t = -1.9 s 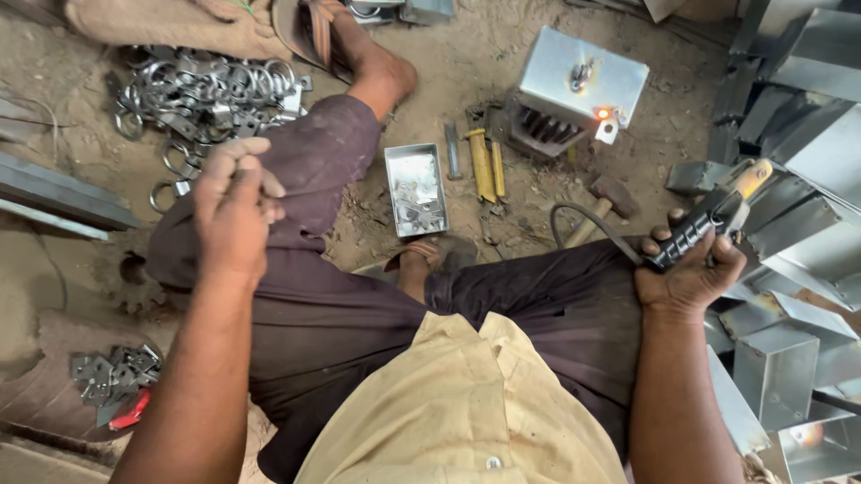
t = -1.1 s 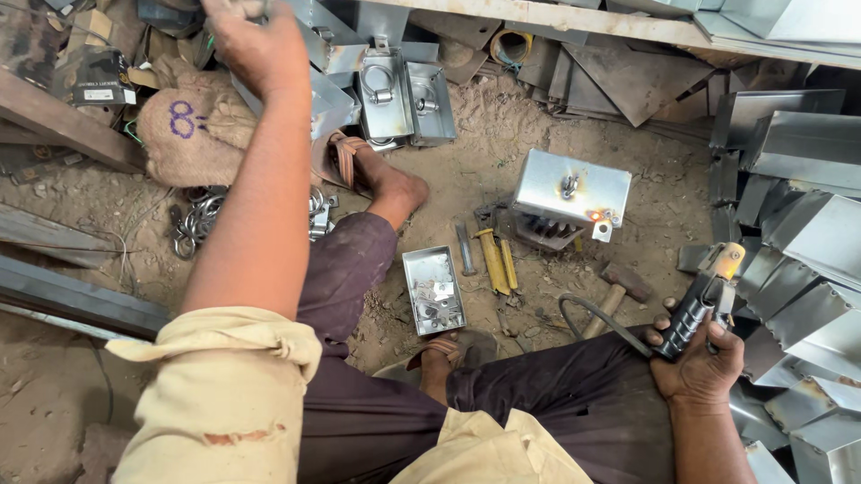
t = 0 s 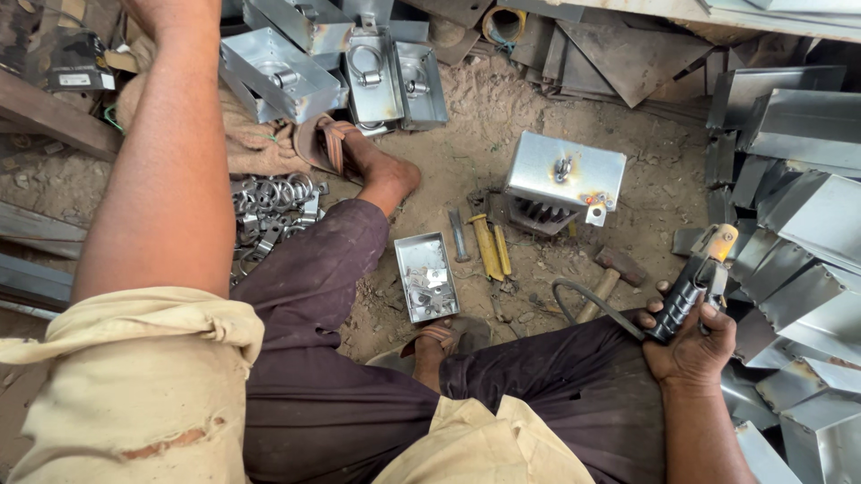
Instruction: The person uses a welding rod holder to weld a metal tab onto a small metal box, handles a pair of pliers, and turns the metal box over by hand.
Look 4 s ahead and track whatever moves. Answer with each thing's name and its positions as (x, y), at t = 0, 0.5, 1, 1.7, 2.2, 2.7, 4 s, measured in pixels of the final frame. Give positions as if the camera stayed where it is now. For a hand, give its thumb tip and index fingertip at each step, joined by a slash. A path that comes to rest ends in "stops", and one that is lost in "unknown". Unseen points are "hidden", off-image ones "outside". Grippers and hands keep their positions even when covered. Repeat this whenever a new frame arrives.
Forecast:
yellow and black welding rod holder: (693, 282) (693, 282) (696, 283) (652, 305) (624, 311) (619, 308) (649, 363)
thin welding rod: hidden hidden hidden (404, 346) (446, 308) (441, 292) (549, 245)
right hand: (706, 307)/(687, 279) (706, 308)/(689, 277) (711, 309)/(686, 277) (651, 331)/(622, 285) (611, 358)/(589, 314) (596, 352)/(583, 318) (607, 406)/(609, 329)

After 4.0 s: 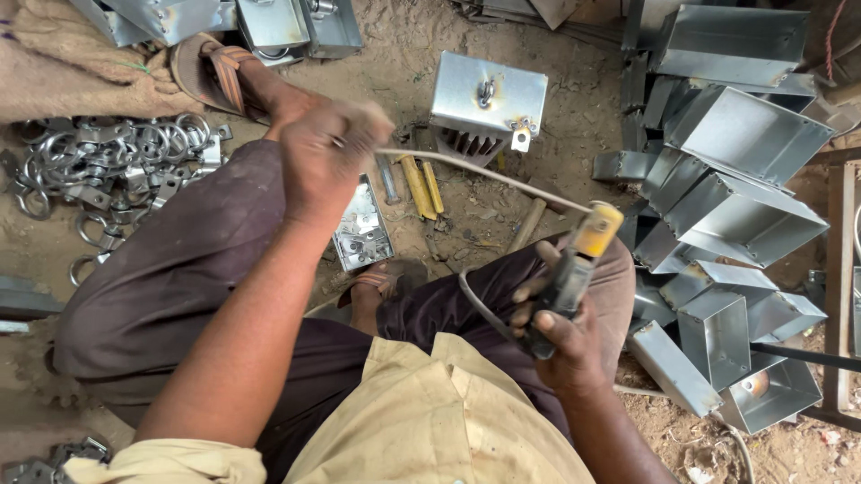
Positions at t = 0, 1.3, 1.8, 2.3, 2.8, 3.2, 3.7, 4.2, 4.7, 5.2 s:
yellow and black welding rod holder: (574, 276) (585, 225) (581, 235) (614, 231) (552, 246) (559, 240) (548, 251) (527, 256) (623, 230) (575, 250)
thin welding rod: (478, 169) (526, 117) (535, 149) (557, 116) (504, 134) (515, 149) (501, 139) (480, 149) (566, 107) (533, 155)
small metal tab with hole: hidden (432, 14) (443, 35) (454, 54) (427, 21) (434, 25) (429, 29) (431, 28) (432, 27) (433, 36)
left hand: (384, 129)/(375, 133) (414, 8)/(420, 1) (434, 16)/(441, 16) (444, 38)/(455, 30) (415, 2)/(396, 1) (426, 12)/(410, 11) (418, 14)/(402, 12) (423, 10)/(405, 7) (421, 13)/(407, 11) (421, 22)/(410, 15)
right hand: (539, 317)/(540, 252) (528, 260)/(594, 200) (520, 270)/(584, 207) (539, 262)/(606, 218) (503, 268)/(562, 212) (505, 271)/(562, 217) (505, 268)/(562, 216) (500, 272)/(546, 217) (588, 243)/(608, 213) (505, 278)/(550, 230)

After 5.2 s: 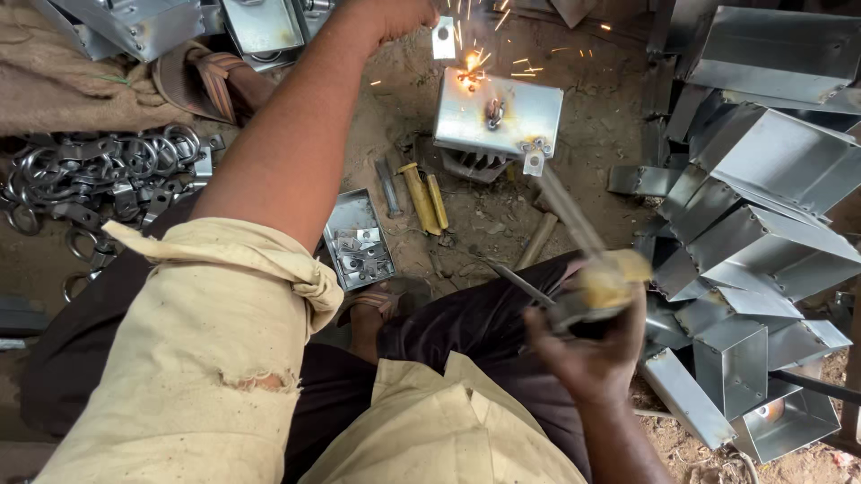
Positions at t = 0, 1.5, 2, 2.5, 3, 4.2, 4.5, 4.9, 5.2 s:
yellow and black welding rod holder: (596, 292) (618, 276) (624, 274) (622, 271) (646, 289) (485, 283) stops
thin welding rod: (552, 186) (563, 163) (563, 157) (560, 152) (584, 141) (442, 184) stops
small metal tab with hole: (443, 38) hidden hidden (462, 56) (459, 59) (455, 65) stops
left hand: (430, 23)/(418, 14) (439, 33)/(450, 28) (450, 27)/(453, 32) (461, 28)/(448, 37) (463, 22)/(447, 34) (328, 283)/(328, 265) (353, 276)/(346, 259) (358, 276)/(352, 260) (360, 278)/(353, 261)
right hand: (519, 316)/(569, 270) (542, 310)/(602, 269) (546, 306)/(611, 266) (550, 303)/(621, 261) (559, 309)/(642, 260) (469, 305)/(503, 255) (468, 303)/(501, 250) stops

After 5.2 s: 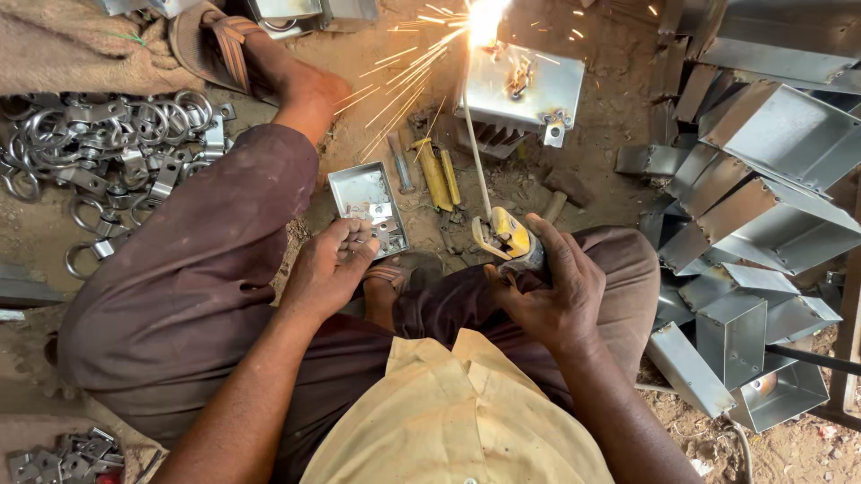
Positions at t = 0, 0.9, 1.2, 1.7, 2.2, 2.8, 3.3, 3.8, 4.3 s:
yellow and black welding rod holder: (511, 243) (524, 248) (521, 248) (522, 247) (522, 245) (625, 173) (589, 203) stops
thin welding rod: (474, 140) (482, 137) (479, 141) (480, 142) (481, 137) (631, 93) (633, 123) stops
small metal box with tabs: (521, 87) (521, 87) (521, 87) (521, 87) (521, 87) (521, 87) (525, 79) (533, 74) (675, 244)
small metal tab with hole: (489, 20) (489, 20) (489, 20) (489, 20) (489, 20) (489, 20) (503, 17) (507, 5) (726, 167)
left hand: (375, 245)/(367, 228) (379, 245)/(372, 232) (379, 245)/(371, 232) (380, 243)/(373, 231) (384, 242)/(378, 229) (452, 116)/(435, 101) (474, 86)/(461, 93) (473, 87)/(476, 91) (562, 222)/(580, 202)
right hand: (492, 266)/(532, 215) (498, 273)/(544, 227) (495, 271)/(538, 222) (495, 269)/(539, 221) (496, 265)/(540, 218) (615, 203)/(648, 169) (608, 143)/(606, 148) (647, 24)/(594, 51) (755, 307)/(726, 266)

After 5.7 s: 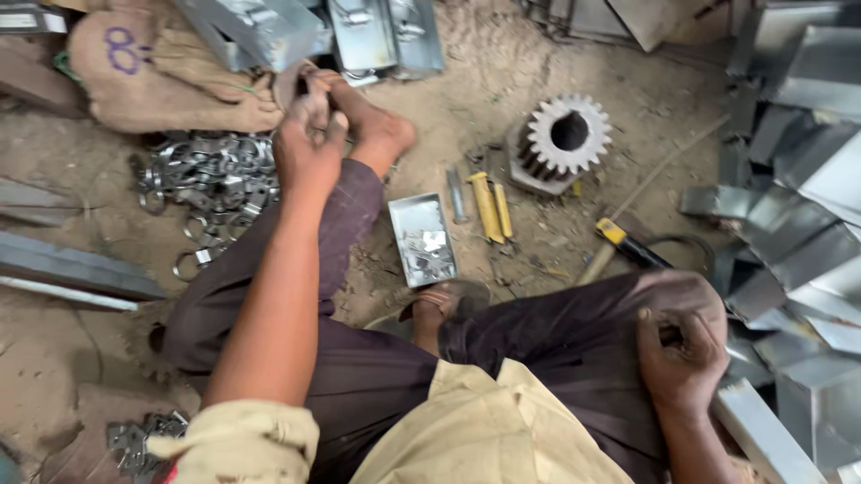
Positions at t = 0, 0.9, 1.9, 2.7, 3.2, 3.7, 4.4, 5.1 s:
yellow and black welding rod holder: (632, 247) (632, 247) (632, 247) (632, 247) (632, 247) (616, 245) (693, 260) (736, 333)
thin welding rod: (665, 161) (665, 161) (665, 161) (665, 161) (665, 161) (651, 166) (682, 178) (714, 218)
small metal box with ring: (256, 24) (305, 69) (599, 114) (570, 143) (534, 299) (440, 234) (503, 143) (559, 113)
left hand: (339, 128)/(324, 122) (295, 137)/(312, 118) (536, 173)/(541, 126) (543, 193)/(531, 160) (491, 337)/(510, 291) (415, 264)/(409, 234) (502, 197)/(476, 158) (555, 169)/(533, 132)
right hand: (648, 314)/(660, 319) (613, 296)/(633, 284) (588, 189)/(609, 144) (589, 198)/(583, 173) (581, 239)/(546, 265) (617, 269)/(630, 258) (668, 302)/(709, 255) (642, 353)/(721, 327)

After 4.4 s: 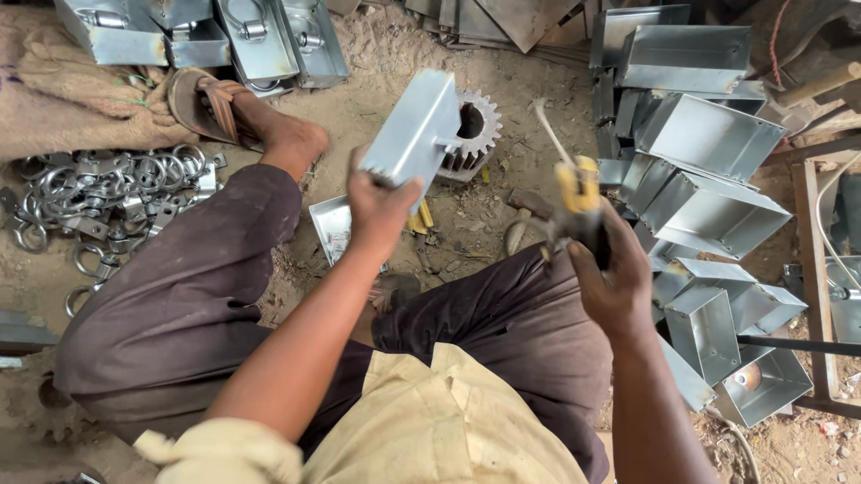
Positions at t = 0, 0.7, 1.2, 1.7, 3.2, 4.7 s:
yellow and black welding rod holder: (580, 208) (619, 259) (606, 254) (606, 249) (609, 251) (631, 262)
thin welding rod: (553, 134) (583, 153) (570, 150) (566, 149) (562, 140) (580, 124)
small metal box with ring: (410, 130) (458, 105) (461, 101) (460, 103) (458, 102) (451, 93)
left hand: (418, 181)/(389, 149) (464, 156)/(439, 124) (466, 152)/(442, 122) (466, 159)/(436, 120) (463, 148)/(439, 117) (461, 135)/(435, 107)
right hand: (570, 249)/(593, 204) (555, 294)/(610, 260) (545, 288)/(599, 257) (543, 283)/(596, 252) (548, 280)/(609, 245) (563, 282)/(626, 245)

